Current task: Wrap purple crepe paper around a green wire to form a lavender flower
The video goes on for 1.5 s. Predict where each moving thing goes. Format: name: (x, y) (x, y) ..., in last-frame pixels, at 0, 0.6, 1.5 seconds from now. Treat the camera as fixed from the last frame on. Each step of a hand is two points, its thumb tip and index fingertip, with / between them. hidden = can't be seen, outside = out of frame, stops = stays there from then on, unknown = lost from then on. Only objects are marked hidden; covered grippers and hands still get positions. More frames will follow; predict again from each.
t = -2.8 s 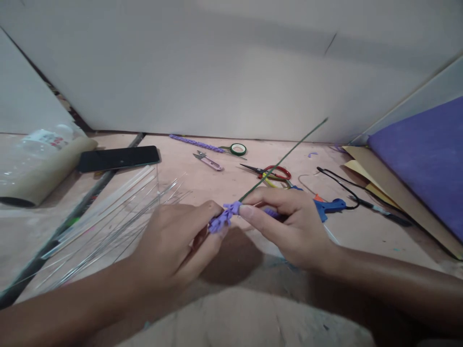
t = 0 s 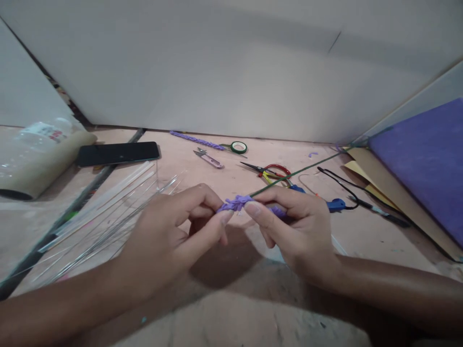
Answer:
left hand: (228, 215)/(224, 227) (232, 205)/(227, 229) (221, 221)/(221, 223)

